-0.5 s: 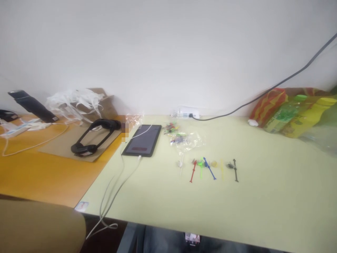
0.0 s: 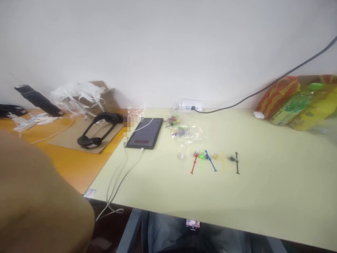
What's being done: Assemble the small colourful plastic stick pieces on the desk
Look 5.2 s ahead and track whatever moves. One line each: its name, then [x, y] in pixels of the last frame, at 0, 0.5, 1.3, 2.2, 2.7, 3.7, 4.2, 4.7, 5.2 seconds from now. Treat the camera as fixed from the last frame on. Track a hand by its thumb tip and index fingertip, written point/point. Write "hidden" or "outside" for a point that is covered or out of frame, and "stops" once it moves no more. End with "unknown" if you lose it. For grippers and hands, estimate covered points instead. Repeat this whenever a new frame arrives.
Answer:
red plastic stick: [194, 164] [194, 164] [194, 164] [194, 164] [194, 163] [192, 162] [193, 152] [193, 152] [194, 156]
small red connector: [195, 155] [193, 154] [191, 153] [191, 148] [190, 147] [184, 141] [187, 142] [187, 144] [191, 147]

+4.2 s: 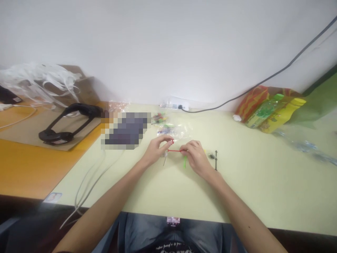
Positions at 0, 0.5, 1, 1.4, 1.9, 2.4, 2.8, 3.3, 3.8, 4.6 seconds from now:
small red connector: [172, 141] [173, 143] [176, 146] [177, 150] [178, 151] [177, 152] [177, 151] [176, 149] [176, 150] [176, 156]
left hand: [173, 142]/[173, 141] [173, 143]/[174, 142] [176, 148]/[176, 146] [177, 151]/[178, 149] [177, 154]/[178, 152] [177, 153]/[178, 151] [177, 154]/[178, 152] [176, 152]/[178, 150] [178, 152]/[179, 150] [180, 158]/[178, 156]
right hand: [184, 150]/[180, 152] [184, 151]/[177, 153] [183, 150]/[180, 153] [182, 150]/[180, 153] [181, 151]/[179, 154] [181, 151]/[180, 154] [180, 152]/[179, 154] [179, 147]/[177, 151] [184, 152]/[180, 145] [184, 151]/[182, 151]

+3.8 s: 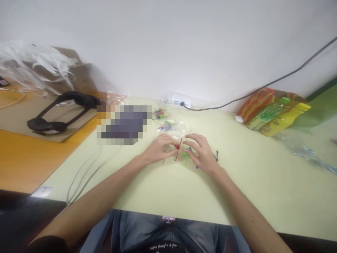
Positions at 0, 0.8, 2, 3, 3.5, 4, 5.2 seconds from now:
red plastic stick: [179, 150] [178, 156] [176, 157] stops
small red connector: [178, 148] [177, 154] [176, 154] hidden hidden hidden [175, 155]
green plastic stick: [185, 160] [185, 160] [185, 157] [184, 158] [185, 157] [186, 159] [189, 153]
small green connector: [185, 155] [185, 155] [185, 153] [184, 153] [184, 153] [184, 153] [178, 146]
left hand: [180, 151]/[181, 148] [181, 157]/[178, 155] [178, 158]/[178, 156] [180, 155]/[181, 152] [180, 154]/[182, 152] [182, 155]/[183, 151] [177, 142]/[181, 144]
right hand: [186, 151]/[182, 144] [186, 150]/[184, 150] [186, 156]/[186, 155] [185, 155]/[186, 155] [186, 156]/[186, 156] [187, 157]/[184, 153] [190, 151]/[187, 152]

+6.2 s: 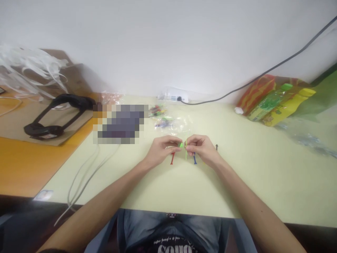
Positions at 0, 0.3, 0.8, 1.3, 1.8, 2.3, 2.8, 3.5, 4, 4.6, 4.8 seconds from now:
green plastic stick: [186, 149] [184, 148] [183, 147] [184, 149] [184, 150] [180, 147] [180, 147] [181, 150] [185, 150] [182, 154] [181, 155]
left hand: [182, 150]/[181, 143] [182, 150]/[182, 143] [182, 150]/[182, 144] [183, 151]/[182, 146] [184, 151]/[184, 145] [181, 150]/[183, 144] [179, 149]/[180, 145] [181, 152]/[184, 145] [183, 154]/[185, 151] stops
right hand: [184, 148]/[186, 146] [183, 146]/[184, 147] [182, 148]/[185, 148] [182, 147]/[187, 149] [183, 148]/[185, 142] [194, 139]/[195, 137] [196, 137]/[198, 138] [196, 140]/[198, 141] [196, 139]/[197, 142] [186, 144]/[190, 147] [187, 153]/[188, 148]

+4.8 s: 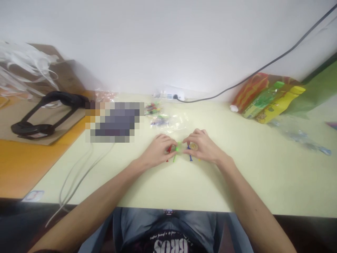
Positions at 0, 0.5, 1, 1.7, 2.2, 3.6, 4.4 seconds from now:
small blue connector: [189, 148] [189, 148] [184, 143] [177, 145] stops
left hand: [178, 153]/[178, 149] [175, 152]/[176, 148] [178, 152]/[183, 138] [178, 150]/[177, 144] stops
right hand: [182, 150]/[183, 146] [187, 154]/[183, 150] [181, 147]/[182, 135] [187, 151]/[188, 152] [190, 151]/[189, 153] [192, 148]/[192, 152] [189, 149]/[187, 154]

